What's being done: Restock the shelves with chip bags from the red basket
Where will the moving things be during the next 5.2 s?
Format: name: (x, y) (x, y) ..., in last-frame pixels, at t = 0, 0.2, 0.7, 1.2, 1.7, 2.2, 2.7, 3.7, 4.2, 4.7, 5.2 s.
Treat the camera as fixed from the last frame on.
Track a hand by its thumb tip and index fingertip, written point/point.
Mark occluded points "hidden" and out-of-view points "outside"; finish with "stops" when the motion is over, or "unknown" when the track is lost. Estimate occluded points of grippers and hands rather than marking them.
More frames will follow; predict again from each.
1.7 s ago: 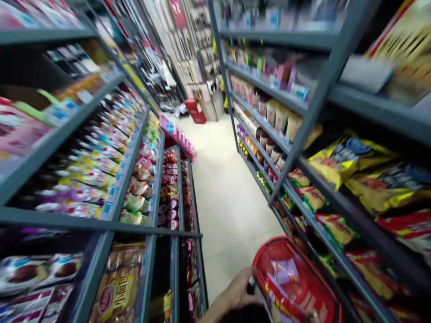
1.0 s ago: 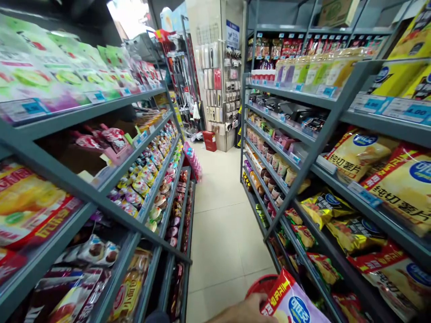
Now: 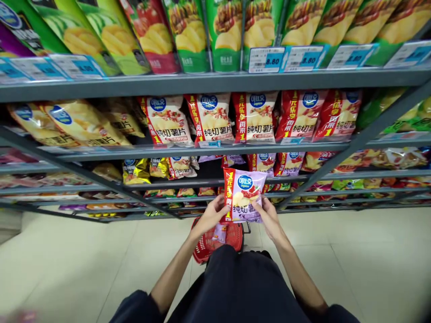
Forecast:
purple and red chip bag: (244, 195) (254, 204) (254, 212) (243, 176) (239, 190) (231, 165) stops
purple and red chip bag: (220, 233) (220, 233) (220, 233) (220, 233) (220, 233) (220, 233) (220, 233) (220, 233) (218, 230) (220, 232) (178, 229)
left hand: (228, 203)/(230, 194) (230, 181)/(228, 175) (230, 168)/(233, 158) (223, 174)/(228, 174) (231, 203)/(228, 196) (226, 172)/(223, 168) (228, 172)/(222, 163) (200, 316)/outside (197, 278)/(202, 281) (194, 266)/(200, 269) (155, 241)/(163, 235)
right hand: (254, 201)/(254, 195) (262, 210)/(260, 203) (263, 217)/(260, 211) (252, 183)/(251, 177) (248, 191)/(248, 189) (239, 166)/(241, 161) (239, 182)/(240, 169) (241, 249)/(240, 249) (216, 235)/(214, 233) (215, 235)/(215, 232) (191, 238)/(188, 229)

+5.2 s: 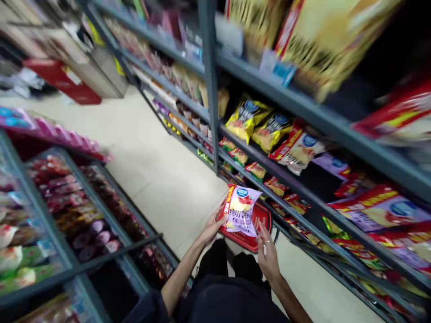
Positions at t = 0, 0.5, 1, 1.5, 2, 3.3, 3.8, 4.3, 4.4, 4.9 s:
purple and red chip bag: (239, 210) (265, 246) (296, 271) (332, 321) (329, 320) (335, 184) stops
left hand: (228, 217)/(228, 208) (257, 259)/(251, 235) (282, 258)/(274, 236) (326, 183)/(332, 175) (329, 175)/(336, 171) (326, 177)/(323, 171) (273, 203)/(272, 202) (233, 235)/(231, 239) (232, 232)/(234, 235) (238, 132)/(234, 122)
right hand: (257, 242)/(257, 227) (288, 278)/(289, 252) (341, 322)/(327, 283) outside outside/(343, 320) (346, 197)/(358, 188) (338, 274)/(327, 258) (352, 276)/(334, 259) (335, 260)/(319, 245) (263, 142)/(269, 137)

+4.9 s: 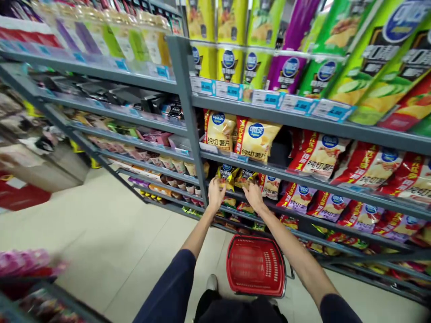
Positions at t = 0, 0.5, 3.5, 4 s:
yellow and black chip bag: (246, 179) (242, 179) (236, 179) (244, 180)
left hand: (225, 186)/(219, 180) (229, 181)/(217, 171) (225, 193)/(218, 185) (250, 190)/(240, 178)
right hand: (245, 187)/(247, 182) (242, 178)/(244, 173) (243, 185)/(240, 178) (267, 187)/(271, 180)

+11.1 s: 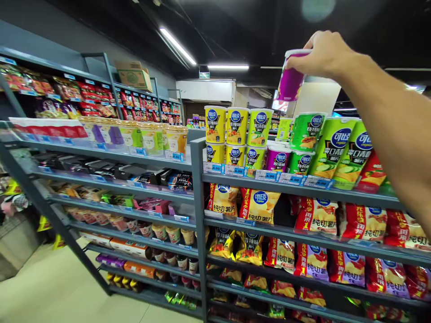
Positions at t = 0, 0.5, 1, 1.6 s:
small purple chip canister: (292, 77) (270, 120) (264, 162) (296, 127)
right hand: (285, 62)/(310, 62) (266, 92)/(275, 110) (277, 155)/(258, 135) (296, 119)/(292, 105)

